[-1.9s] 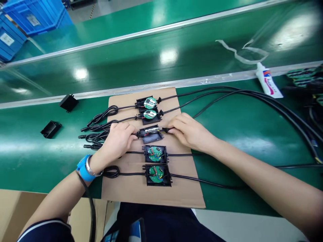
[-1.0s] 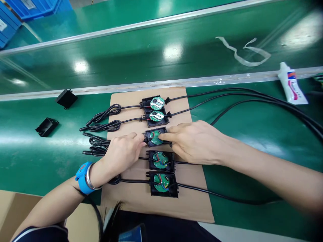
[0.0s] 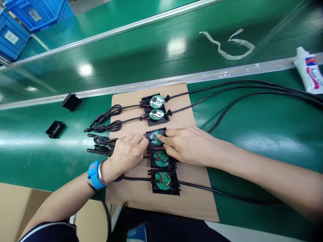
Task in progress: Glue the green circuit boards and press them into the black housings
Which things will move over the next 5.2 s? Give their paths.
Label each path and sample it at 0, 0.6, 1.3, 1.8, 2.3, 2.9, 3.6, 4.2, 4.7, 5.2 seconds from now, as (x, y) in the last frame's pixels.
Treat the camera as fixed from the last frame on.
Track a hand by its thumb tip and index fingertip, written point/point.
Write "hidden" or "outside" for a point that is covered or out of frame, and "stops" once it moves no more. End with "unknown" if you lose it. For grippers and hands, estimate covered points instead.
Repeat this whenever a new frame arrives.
black housing with green circuit board and cables: (156, 138) (157, 139) (160, 140) (161, 138) (158, 142) (152, 144) (158, 146) stops
black housing with green circuit board and cables: (157, 116) (157, 116) (157, 116) (157, 116) (157, 116) (157, 116) (156, 119) (157, 119) (156, 119) (158, 127)
left hand: (143, 141)/(143, 147) (152, 150)/(153, 145) (155, 151)/(162, 148) (156, 149)/(165, 142) (143, 143)/(147, 139) (142, 141)/(145, 141) (144, 121)/(143, 123) (146, 122)/(144, 122) (144, 124)/(144, 122) (145, 128)/(147, 127)
right hand: (165, 142)/(161, 140) (165, 146)/(161, 143) (176, 142)/(181, 149) (176, 140)/(174, 144) (174, 140)/(168, 140) (153, 153)/(154, 149) (179, 122)/(181, 126) (173, 109)/(168, 111) (168, 116)/(158, 118) (172, 125)/(160, 129)

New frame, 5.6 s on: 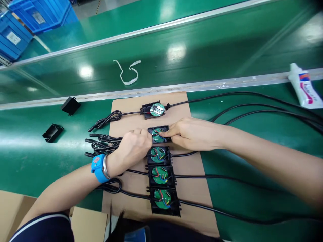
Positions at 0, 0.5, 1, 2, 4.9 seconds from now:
left hand: (143, 137)/(144, 139) (155, 139)/(157, 139) (154, 142)/(157, 143) (154, 141)/(166, 137) (140, 186)/(147, 174)
right hand: (171, 135)/(160, 138) (178, 137)/(161, 132) (177, 138)/(180, 143) (175, 132)/(174, 134) (295, 211)/(258, 159)

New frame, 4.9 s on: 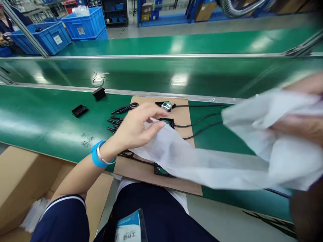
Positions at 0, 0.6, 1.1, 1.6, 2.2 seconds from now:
white wiping cloth: (247, 148) (168, 153) (169, 154) (177, 147) (194, 151)
left hand: (163, 122)/(168, 115) (163, 135)/(165, 128) (163, 137)/(166, 128) (166, 135)/(167, 126) (183, 121)/(185, 124)
right hand: (233, 120)/(225, 114) (171, 129)/(167, 129) (176, 131)/(170, 131) (189, 113)/(189, 121) (190, 144)/(190, 132)

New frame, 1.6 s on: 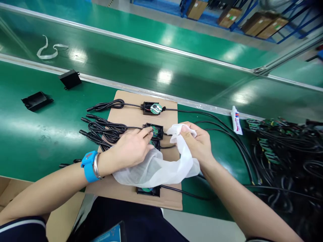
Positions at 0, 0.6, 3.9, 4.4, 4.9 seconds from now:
white wiping cloth: (164, 163) (189, 184) hidden hidden hidden
left hand: (153, 146)/(154, 134) (179, 142)/(181, 146) unknown
right hand: (181, 126)/(178, 133) (184, 171)/(184, 154) (142, 214)/(135, 207) (171, 110)/(164, 106) (171, 107)/(161, 101)

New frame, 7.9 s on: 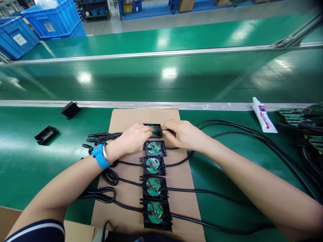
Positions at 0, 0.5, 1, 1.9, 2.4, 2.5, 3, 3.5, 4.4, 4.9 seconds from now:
black housing with green circuit board and cables: (154, 130) (156, 132) (156, 130) (148, 133) (154, 134) (154, 134) (154, 134) (154, 134) hidden hidden
bunch of cabled black housings with circuit boards: hidden hidden hidden hidden hidden hidden hidden hidden (165, 171) (156, 165)
left hand: (146, 138)/(152, 136) (148, 139)/(157, 133) (146, 137)/(158, 131) (141, 131)/(141, 132) (139, 151)/(145, 147) (139, 156)/(145, 152) (134, 178)/(146, 167) (139, 212)/(143, 186) (111, 157)/(103, 147) (98, 158)/(101, 146)
right hand: (165, 132)/(165, 135) (164, 132)/(163, 134) (164, 130)/(161, 132) (146, 140)/(145, 132) (151, 153)/(149, 146) (150, 157)/(152, 151) (150, 177)/(150, 169) (154, 200)/(152, 185) (190, 149)/(190, 140) (201, 141)/(192, 134)

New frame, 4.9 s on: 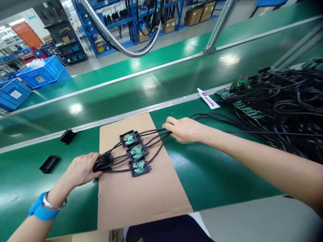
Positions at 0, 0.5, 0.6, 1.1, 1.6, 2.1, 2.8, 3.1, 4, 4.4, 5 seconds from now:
bunch of cabled black housings with circuit boards: (136, 153) (96, 108) (99, 103) (69, 133) stops
empty black plastic housing: (49, 164) (49, 164) (51, 166) (58, 175) (66, 184) (89, 178) (129, 177) (137, 193) (140, 194) stops
empty black plastic housing: (68, 136) (68, 136) (68, 136) (68, 136) (68, 175) (84, 170) (128, 158) (136, 173) (138, 173) stops
empty black plastic housing: hidden hidden hidden hidden hidden outside (84, 232) (83, 233) (72, 240) (111, 187) (133, 158)
left hand: (99, 169)/(100, 159) (77, 122)/(74, 115) (84, 116)/(81, 108) (60, 161)/(52, 155) (59, 179)/(62, 172) outside (100, 237)/(97, 223) unknown
right hand: (171, 131)/(166, 128) (169, 52)/(194, 50) (160, 50)/(182, 52) (82, 138)/(77, 133) (76, 185)/(78, 180) (87, 174)/(87, 173) (130, 166)/(130, 163) (138, 180)/(137, 177) (97, 222)/(75, 232) unknown

